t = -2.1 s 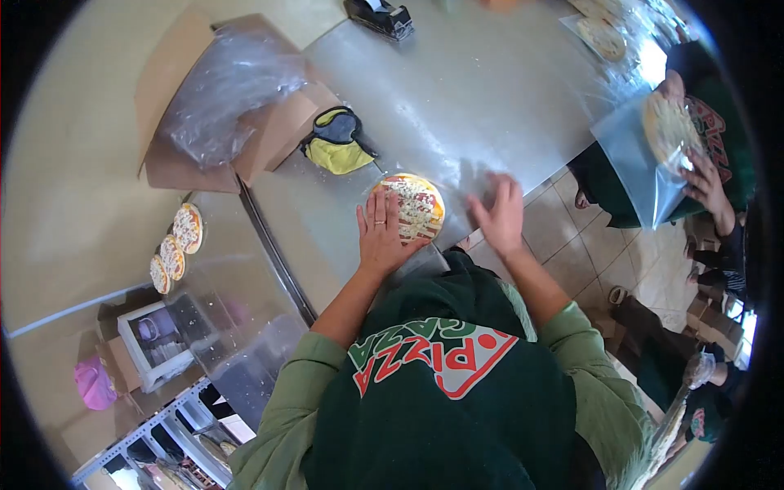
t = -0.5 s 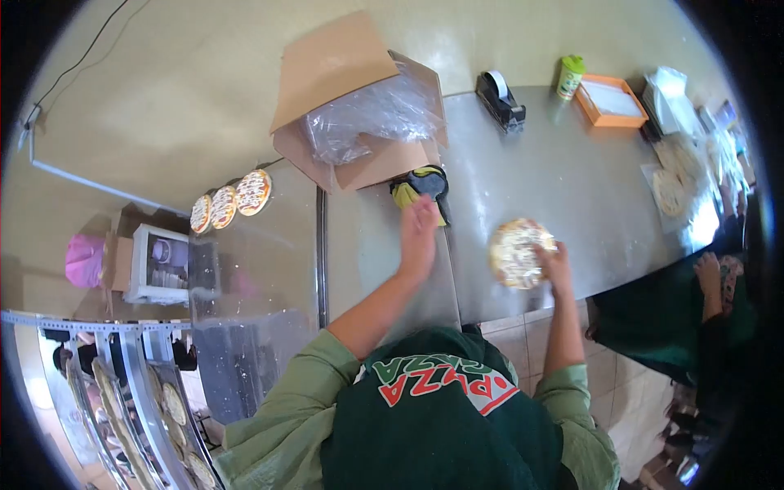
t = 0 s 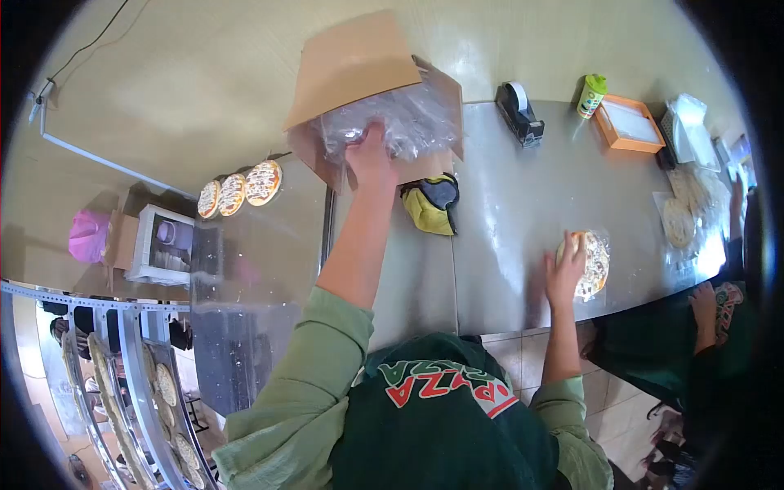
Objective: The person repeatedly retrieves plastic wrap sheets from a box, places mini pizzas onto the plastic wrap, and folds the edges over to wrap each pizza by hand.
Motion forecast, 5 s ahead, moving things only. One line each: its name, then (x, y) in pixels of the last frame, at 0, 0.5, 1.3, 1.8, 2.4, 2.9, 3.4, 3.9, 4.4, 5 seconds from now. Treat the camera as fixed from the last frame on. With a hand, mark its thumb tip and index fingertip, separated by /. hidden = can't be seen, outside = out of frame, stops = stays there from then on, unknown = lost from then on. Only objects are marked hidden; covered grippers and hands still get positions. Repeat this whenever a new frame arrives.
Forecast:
clear plastic wrap sheet: hidden hidden (322, 161) (261, 244) (334, 273) (362, 251) (421, 286) (458, 284) (439, 292) (339, 274)
left hand: (376, 117)/(369, 115) (363, 156)/(369, 144) (341, 179)/(343, 170) (228, 236)/(240, 225) (317, 261)/(313, 260) (335, 250)/(335, 248) (384, 229)/(410, 255) (437, 255)/(441, 267) (400, 262)/(403, 266) (322, 281)/(321, 278)
right hand: (551, 254)/(569, 232) (411, 116)/(413, 101) (375, 164)/(365, 129) (383, 153)/(377, 146) (312, 292)/(313, 242) (355, 285)/(402, 216) (450, 288)/(445, 282) (476, 268)/(477, 265) (460, 261)/(451, 263) (435, 253)/(421, 256)

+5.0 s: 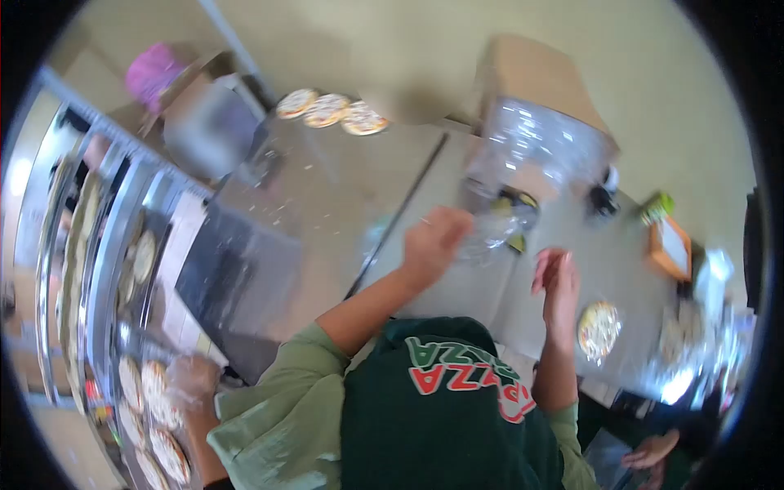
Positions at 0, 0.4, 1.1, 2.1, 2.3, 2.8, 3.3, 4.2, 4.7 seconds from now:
clear plastic wrap sheet: (488, 230) (435, 229) (489, 245) (508, 286) (494, 274) (494, 262) (506, 281) (531, 308) (489, 306)
left hand: (467, 229)/(467, 225) (456, 269)/(443, 258) (491, 265)/(483, 257) (516, 251)/(513, 242) (503, 228)/(488, 203) (482, 238)/(480, 246) (470, 220)/(465, 241) (498, 313)/(515, 274) (412, 177)/(403, 169)
right hand: (564, 254)/(544, 251) (475, 245)/(474, 247) (491, 284)/(504, 244) (522, 284)/(523, 263) (524, 267)/(524, 269) (521, 278)/(525, 273) (560, 301)/(558, 307) (585, 307)/(590, 297) (535, 314)/(550, 297)

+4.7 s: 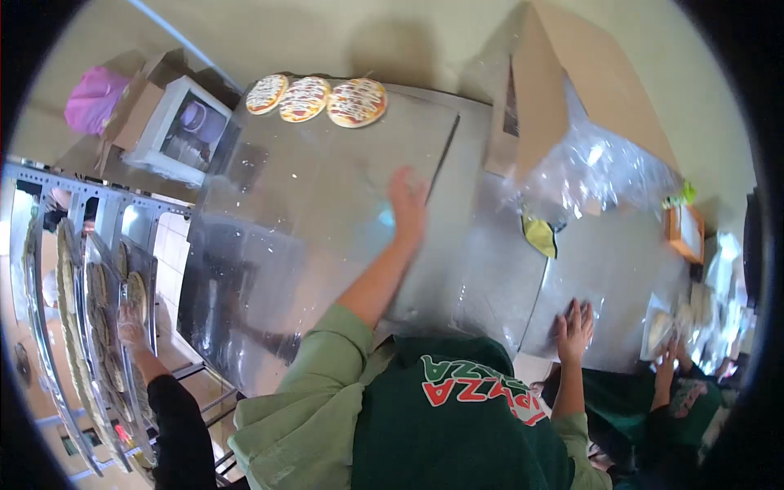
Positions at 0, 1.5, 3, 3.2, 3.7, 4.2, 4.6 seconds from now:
mini pizza with sauce drizzle: (356, 102) (518, 295) (547, 313) (554, 317) (546, 312) (542, 307) (534, 306)
clear plastic wrap sheet: (514, 312) (541, 305) (561, 314) (557, 316) (549, 317) (549, 305) (534, 304)
left hand: (423, 183)/(409, 170) (490, 244)/(523, 271) (552, 318)/(554, 290) (551, 317)/(558, 294) (539, 344)/(561, 307) (557, 333)/(574, 329) (527, 307)/(524, 275)
right hand: (562, 320)/(578, 301) (581, 321)/(595, 308) (592, 320)/(604, 309) (591, 315)/(587, 320) (582, 344)/(595, 331) (530, 346)/(539, 330) (570, 327)/(575, 321)

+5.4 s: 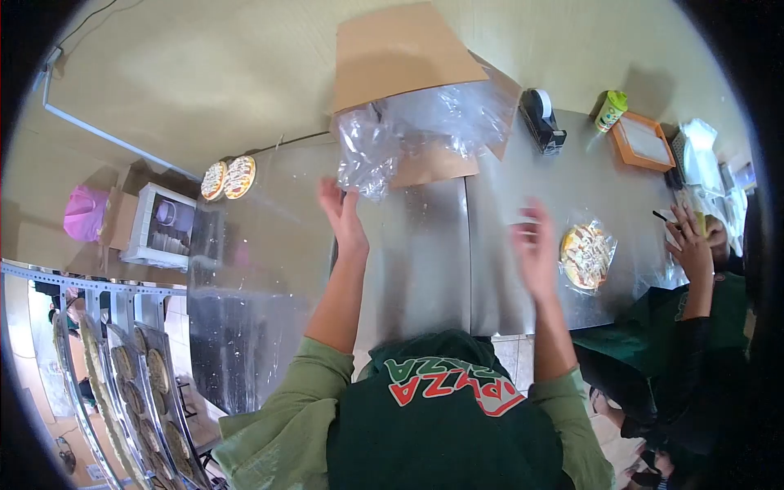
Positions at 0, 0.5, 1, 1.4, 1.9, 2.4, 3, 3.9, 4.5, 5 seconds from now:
clear plastic wrap sheet: (365, 157) (387, 177) (365, 200) (332, 238) (399, 247) (372, 265) (419, 285) (484, 290) (452, 297) (444, 288)
left hand: (353, 191)/(332, 185) (334, 217)/(329, 219) (344, 224)/(338, 199) (311, 259)/(331, 248) (387, 304)/(388, 281) (365, 264)/(368, 262) (349, 258)/(355, 281) (431, 315)/(434, 274) (315, 222)/(290, 203) (200, 195)/(230, 193)
right hand: (512, 232)/(531, 200) (457, 143)/(461, 140) (430, 121)/(429, 109) (406, 132)/(415, 115) (409, 247)/(397, 245) (386, 275)/(375, 260) (471, 256)/(467, 259) (533, 266)/(539, 253) (500, 288)/(505, 261) (495, 289)/(503, 259)

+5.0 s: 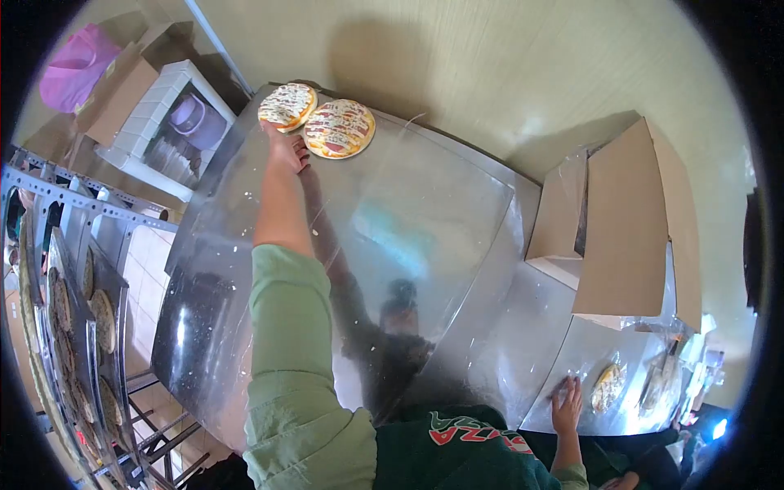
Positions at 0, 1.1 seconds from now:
mini pizza with sauce drizzle: (339, 129) (360, 130)
left hand: (263, 121)/(302, 138) (396, 93)/(365, 89)

